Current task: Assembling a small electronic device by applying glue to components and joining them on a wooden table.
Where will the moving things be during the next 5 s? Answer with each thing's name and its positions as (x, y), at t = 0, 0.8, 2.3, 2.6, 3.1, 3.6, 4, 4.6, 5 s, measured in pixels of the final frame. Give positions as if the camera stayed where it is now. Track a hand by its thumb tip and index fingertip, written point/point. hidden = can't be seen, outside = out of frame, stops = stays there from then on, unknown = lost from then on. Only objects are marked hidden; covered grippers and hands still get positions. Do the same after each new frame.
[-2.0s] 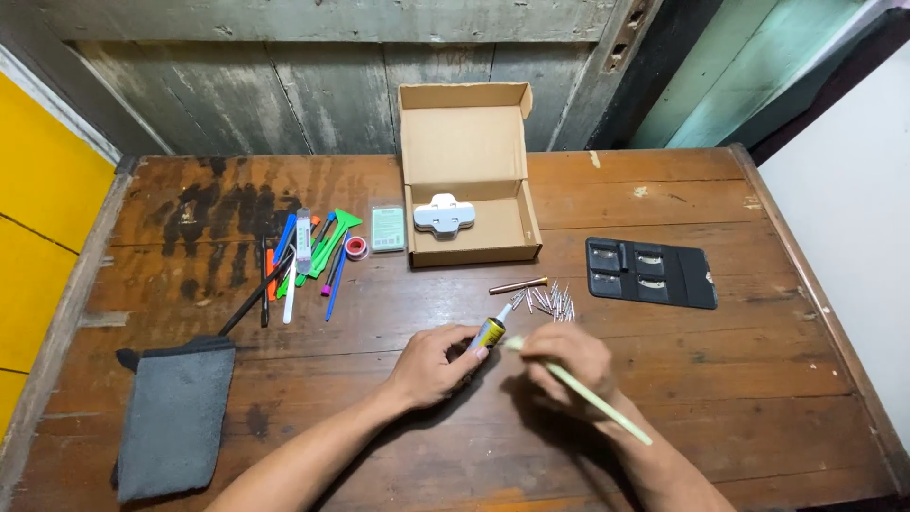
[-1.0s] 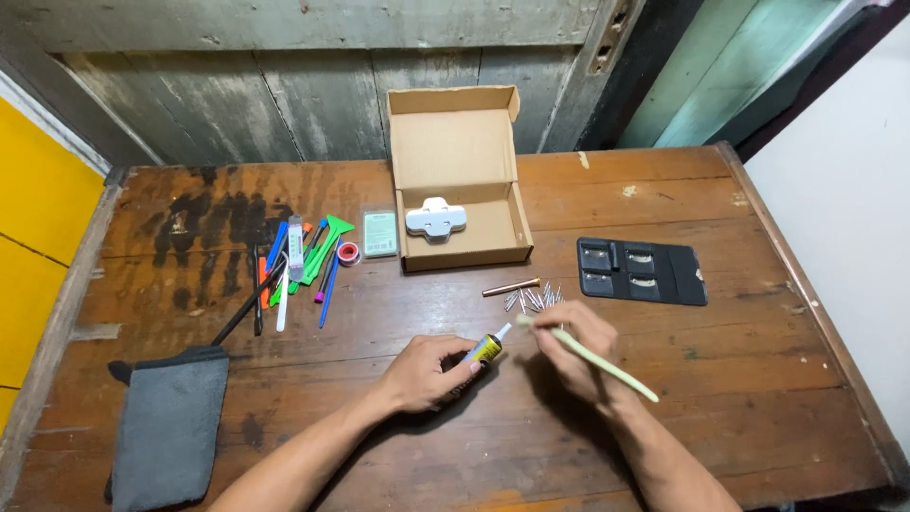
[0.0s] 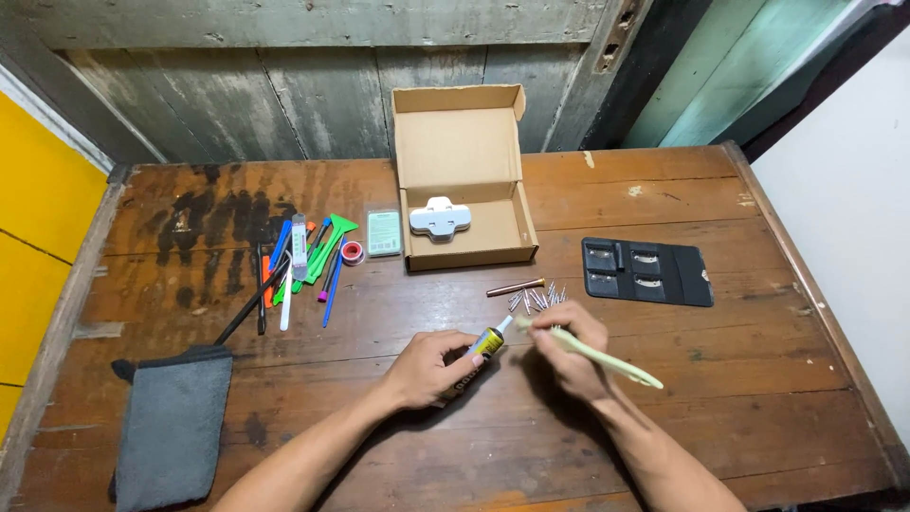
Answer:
pale green toothbrush: (591, 353) (579, 356) (579, 357) (571, 365) (567, 362) (562, 358) (575, 369) (578, 377) (566, 365)
right hand: (530, 329)/(531, 326) (523, 332)/(524, 328) (532, 328)/(531, 325) (519, 340)/(516, 335) (521, 337)/(516, 333) (520, 337)/(517, 333) (522, 342)/(520, 339) (522, 348)/(519, 344) (523, 340)/(518, 338)

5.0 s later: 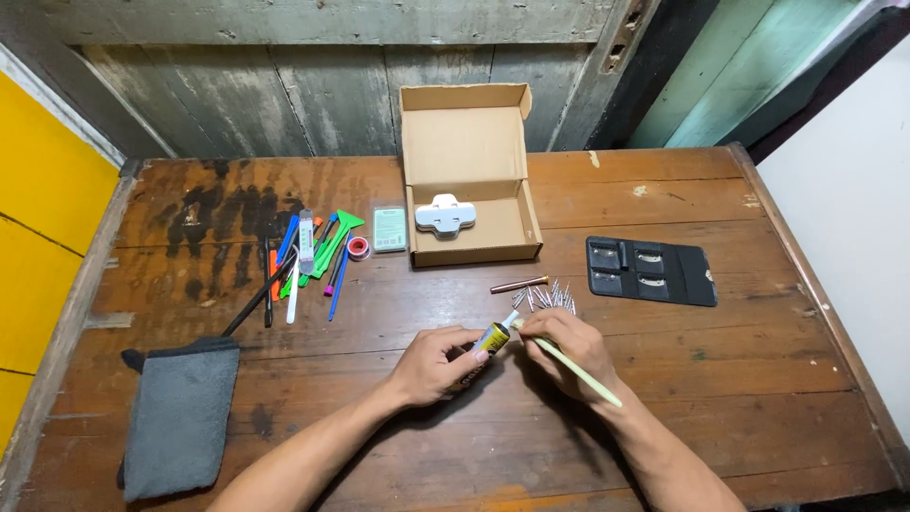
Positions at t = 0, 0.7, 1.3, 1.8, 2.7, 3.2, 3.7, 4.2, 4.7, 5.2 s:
pale green toothbrush: (569, 361) (577, 379) (578, 367) (580, 364) (584, 367) (588, 360) (591, 359) (565, 367) (554, 370) (562, 367)

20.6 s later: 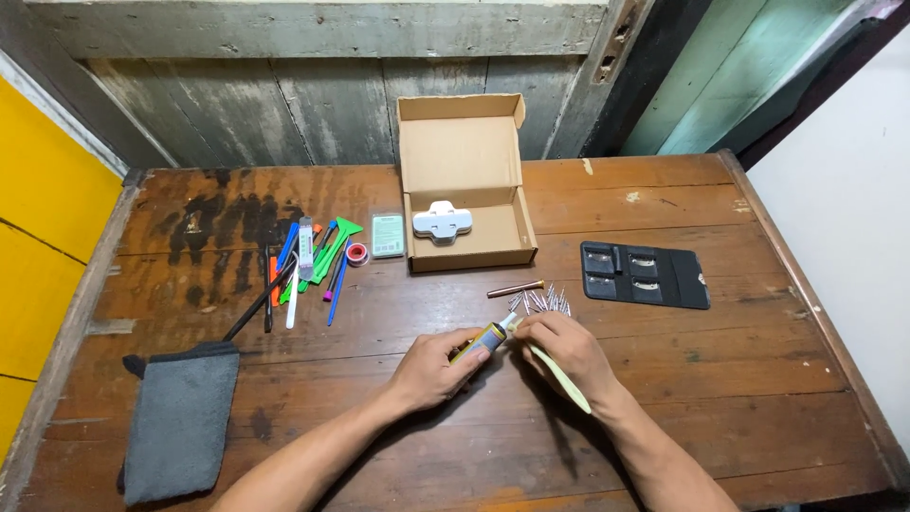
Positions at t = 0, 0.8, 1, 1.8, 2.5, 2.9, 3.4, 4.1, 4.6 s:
pale green toothbrush: (553, 368) (564, 376) (561, 372) (560, 373) (567, 381) (558, 373) (555, 366) (570, 372) (569, 375)

